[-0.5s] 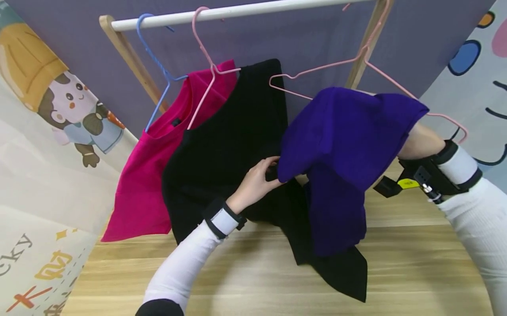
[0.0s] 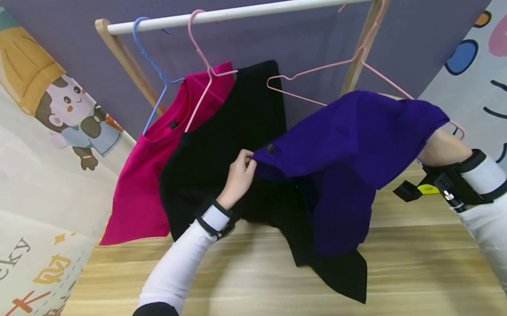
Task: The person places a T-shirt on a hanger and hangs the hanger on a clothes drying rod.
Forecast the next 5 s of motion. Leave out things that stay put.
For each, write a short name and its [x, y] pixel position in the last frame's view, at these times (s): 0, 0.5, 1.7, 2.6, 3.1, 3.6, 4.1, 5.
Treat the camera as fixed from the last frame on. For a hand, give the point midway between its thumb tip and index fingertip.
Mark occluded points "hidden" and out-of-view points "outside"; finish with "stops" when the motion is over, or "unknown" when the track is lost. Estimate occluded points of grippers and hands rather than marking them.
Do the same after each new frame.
purple T-shirt: [349, 154] [316, 168] [294, 194] [298, 195] [306, 192] [309, 178] [300, 152] [302, 200]
left hand: [256, 159] [223, 146] [266, 157] [283, 185] [259, 178] [242, 154] [223, 117] [254, 165]

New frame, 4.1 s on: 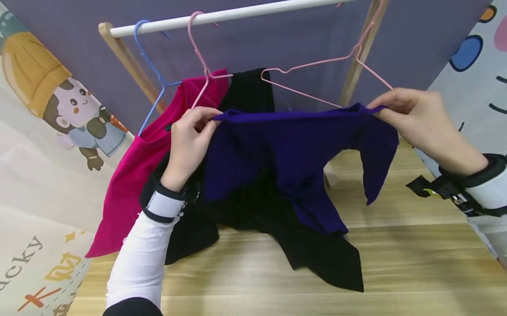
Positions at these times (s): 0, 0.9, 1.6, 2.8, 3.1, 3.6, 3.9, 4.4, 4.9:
purple T-shirt: [299, 151] [302, 199] [307, 210] stops
pink wire hanger: [354, 79] [354, 79] [354, 79] [356, 69] [360, 86] [377, 123] [386, 134] [378, 149] [389, 145]
left hand: [223, 116] [254, 164] [258, 174] [258, 193] [257, 185] [254, 176] [252, 172] [255, 175] [252, 176]
right hand: [376, 111] [363, 162] [391, 82] [379, 68] [383, 83] [399, 117] [409, 129] [403, 140] [411, 137]

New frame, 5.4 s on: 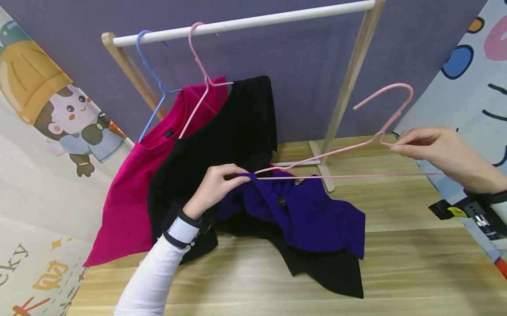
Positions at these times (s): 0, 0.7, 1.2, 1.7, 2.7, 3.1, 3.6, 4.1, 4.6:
purple T-shirt: [303, 212] [305, 214] [305, 215] [302, 215] [294, 214] [285, 205] [289, 203] [295, 198] [300, 194]
pink wire hanger: [378, 154] [342, 160] [319, 165] [293, 171] [272, 165] [266, 162] [257, 160] [254, 164] [252, 169]
left hand: [251, 178] [265, 179] [268, 174] [275, 174] [266, 164] [261, 163] [251, 163] [247, 170] [245, 178]
right hand: [398, 147] [365, 155] [343, 160] [315, 171] [295, 204] [292, 229] [318, 219] [348, 187] [369, 174]

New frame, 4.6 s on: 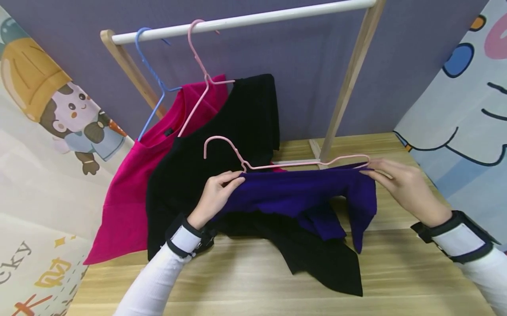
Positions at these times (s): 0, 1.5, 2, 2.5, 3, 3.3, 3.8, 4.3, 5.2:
purple T-shirt: [301, 193] [296, 203] [296, 206] [300, 200] [308, 203] [318, 194] [335, 186] [362, 148] hidden
pink wire hanger: [252, 168] [278, 177] [281, 178] [292, 169] [292, 175] [304, 162] [322, 140] [372, 68] hidden
left hand: [246, 177] [270, 181] [273, 182] [260, 181] [251, 184] [240, 177] [228, 175] [236, 182] [237, 185]
right hand: [370, 173] [332, 175] [328, 188] [345, 184] [357, 190] [371, 180] [396, 166] [436, 117] unknown

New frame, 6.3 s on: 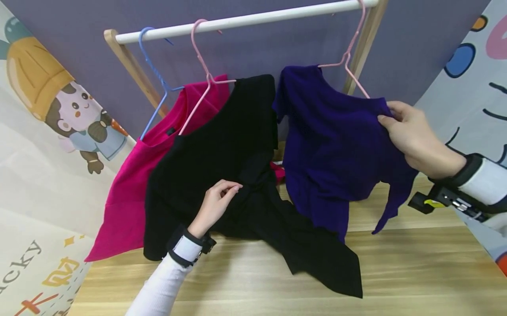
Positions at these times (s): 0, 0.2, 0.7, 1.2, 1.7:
purple T-shirt: [339, 145] [339, 145] [334, 150] [321, 158] [303, 167]
pink wire hanger: [345, 70] [345, 71] [341, 71] [329, 71] [309, 73]
right hand: [382, 108] [383, 108] [381, 120] [354, 150] [317, 158]

